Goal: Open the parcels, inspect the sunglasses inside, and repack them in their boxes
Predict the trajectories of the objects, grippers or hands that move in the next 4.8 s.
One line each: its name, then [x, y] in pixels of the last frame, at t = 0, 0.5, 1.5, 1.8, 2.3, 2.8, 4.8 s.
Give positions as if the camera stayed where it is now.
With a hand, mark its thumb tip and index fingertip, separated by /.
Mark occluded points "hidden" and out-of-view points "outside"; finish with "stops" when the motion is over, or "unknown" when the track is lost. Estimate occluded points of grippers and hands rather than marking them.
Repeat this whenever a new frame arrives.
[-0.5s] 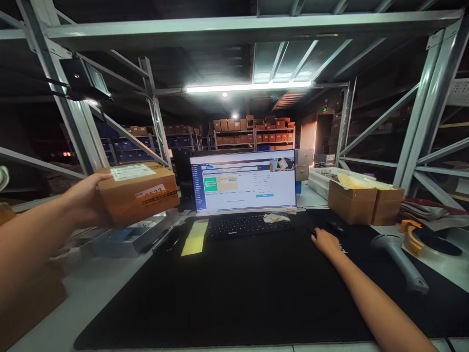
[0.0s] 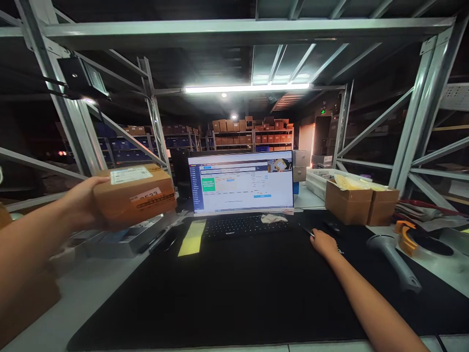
taped brown cardboard parcel box: [134, 195] [161, 219] [243, 270] [243, 273] [242, 272] [241, 270] [246, 268]
black utility knife: [311, 233] [318, 228] [281, 216] [229, 241] [229, 245] [260, 244] [312, 253]
left hand: [126, 185]/[135, 186] [164, 204]/[161, 208] [236, 280]/[240, 263] [230, 281]/[239, 264] [227, 279]/[239, 265] [230, 276]/[231, 262] [239, 261]/[241, 256]
right hand: [309, 238]/[313, 234] [314, 231]/[319, 226] [283, 224]/[282, 221] [239, 239]/[236, 240] [240, 240]/[240, 246] [269, 237]/[266, 243] [322, 254]/[314, 261]

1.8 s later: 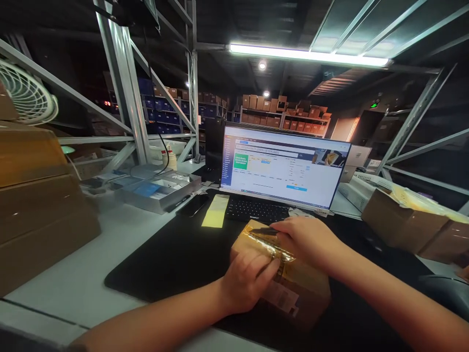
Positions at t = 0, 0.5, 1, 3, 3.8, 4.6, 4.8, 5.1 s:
taped brown cardboard parcel box: [282, 274] [282, 274] [282, 272] [286, 270] [287, 271] [280, 272] [287, 271] [276, 265]
black utility knife: [267, 232] [268, 237] [309, 248] [380, 282] [317, 240] [320, 239] [324, 240] [350, 272]
left hand: [265, 277]/[279, 263] [263, 275]/[280, 265] [269, 274]/[270, 257] [279, 259]/[280, 253] [297, 252]/[276, 257] [297, 318]/[293, 287] [285, 260]/[291, 240] [289, 241]/[287, 233]
right hand: [280, 234]/[274, 232] [283, 236]/[280, 241] [326, 245]/[316, 250] [398, 289]/[383, 294] [305, 248]/[304, 236] [311, 243]/[306, 237] [327, 248]/[316, 247] [359, 282]/[338, 263]

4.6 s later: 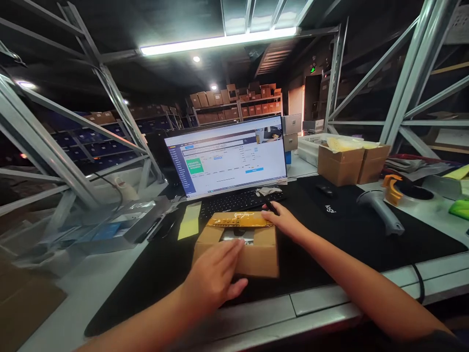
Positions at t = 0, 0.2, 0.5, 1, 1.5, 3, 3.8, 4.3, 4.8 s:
taped brown cardboard parcel box: [237, 246] [246, 242] [241, 242] [241, 246] [244, 244] [239, 259] [239, 259] [239, 258] [235, 256]
black utility knife: [270, 206] [272, 205] [289, 221] [299, 207] [289, 219] [268, 245] [264, 249] [312, 196] [288, 194]
left hand: [246, 272]/[245, 252] [242, 235]/[245, 218] [245, 218]/[246, 213] [245, 215]/[245, 214] [246, 213]/[247, 215] [222, 229]/[217, 228] [205, 225]/[213, 214] [198, 245]/[209, 230] [205, 237]/[217, 220]
right hand: [262, 212]/[261, 209] [274, 210]/[270, 213] [294, 225]/[282, 218] [302, 210]/[294, 208] [292, 219]/[284, 220] [289, 244]/[272, 231] [289, 247]/[270, 240] [315, 201]/[315, 199] [291, 197]/[294, 196]

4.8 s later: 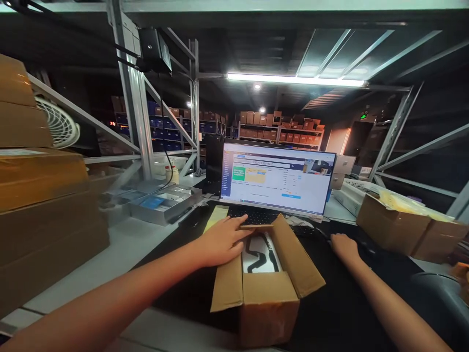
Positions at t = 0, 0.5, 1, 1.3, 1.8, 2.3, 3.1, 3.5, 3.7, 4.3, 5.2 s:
taped brown cardboard parcel box: [265, 279] [263, 274] [268, 280] [269, 278] [311, 301] [322, 271] [298, 267] [257, 202] [206, 166] [175, 248] [147, 257]
silver box sleeve with sunglasses picture: [259, 254] [259, 254] [265, 268] [264, 269] hidden hidden hidden [261, 268] stops
clear crumpled plastic wrap: hidden hidden hidden hidden hidden hidden hidden hidden [268, 229] [273, 225] [203, 168]
left hand: [241, 244]/[255, 232] [244, 220]/[252, 215] [240, 219]/[249, 222] [240, 221]/[249, 232] [288, 221]/[270, 227] [273, 230]/[258, 204] [265, 255]/[279, 215] [246, 191]/[243, 164] [190, 168]/[192, 168] [153, 259]/[165, 263] [158, 286]/[131, 261]
right hand: [326, 239]/[329, 238] [278, 284]/[273, 275] [291, 351]/[277, 270] [281, 340]/[275, 274] [314, 304]/[312, 249] [329, 283]/[327, 240] [326, 323]/[301, 255] [313, 316]/[298, 254] [306, 304]/[298, 253] [286, 253]/[282, 243] [225, 208]/[211, 213]

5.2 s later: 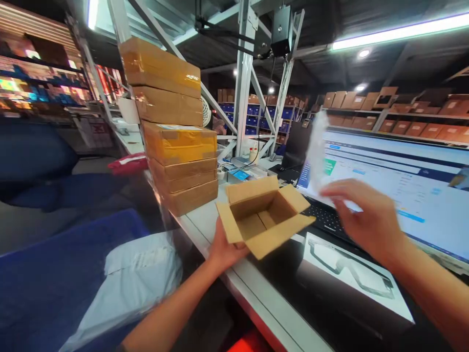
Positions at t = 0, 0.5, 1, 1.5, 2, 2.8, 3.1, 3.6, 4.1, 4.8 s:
taped brown cardboard parcel box: [264, 217] [247, 211] [230, 204] [214, 198] stops
silver box sleeve with sunglasses picture: [352, 288] [352, 288] [352, 288] [352, 288] [360, 268] [370, 251] [364, 243] [366, 253] [349, 260] [346, 264]
white inner box tray: hidden hidden hidden hidden hidden hidden hidden hidden [422, 296] [468, 344]
clear crumpled plastic wrap: [317, 152] [242, 214] [218, 198] stops
small white paper tag: [298, 238] [304, 230] [308, 226] [353, 227] outside [459, 308] stops
right hand: [336, 200]/[320, 200] [278, 214]/[267, 215] [316, 230]/[308, 228] [357, 233]/[350, 227] [466, 294]/[468, 297] [456, 313]/[426, 238] [416, 322]/[409, 238] [400, 304]/[403, 247] [407, 324]/[397, 255] outside

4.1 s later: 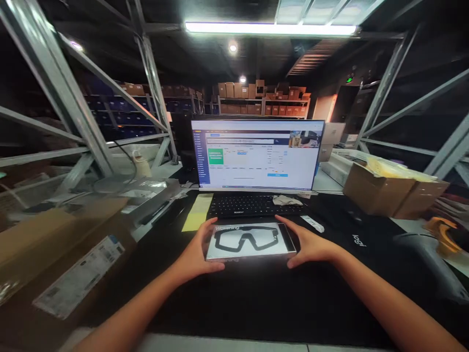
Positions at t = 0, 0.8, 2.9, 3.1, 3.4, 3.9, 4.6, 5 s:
silver box sleeve with sunglasses picture: [251, 242] [248, 248] [194, 241] [190, 235] [185, 225] [180, 227] stops
white inner box tray: [292, 239] [315, 251] hidden [300, 278] [279, 291] [267, 294] [269, 309] [269, 296]
small white paper tag: [313, 224] [313, 224] [313, 224] [313, 224] [313, 224] [313, 224] [311, 222] [271, 293]
black sunglasses case: hidden [312, 246] hidden hidden hidden [275, 240] stops
left hand: [225, 264]/[215, 220] [217, 270]/[214, 220] [183, 267]/[162, 209] [182, 262]/[160, 206] [185, 243]/[154, 202] [160, 291]/[121, 250] [234, 341]/[241, 340] [243, 323]/[243, 319]
right hand: [288, 269]/[276, 215] [335, 277]/[320, 231] unknown

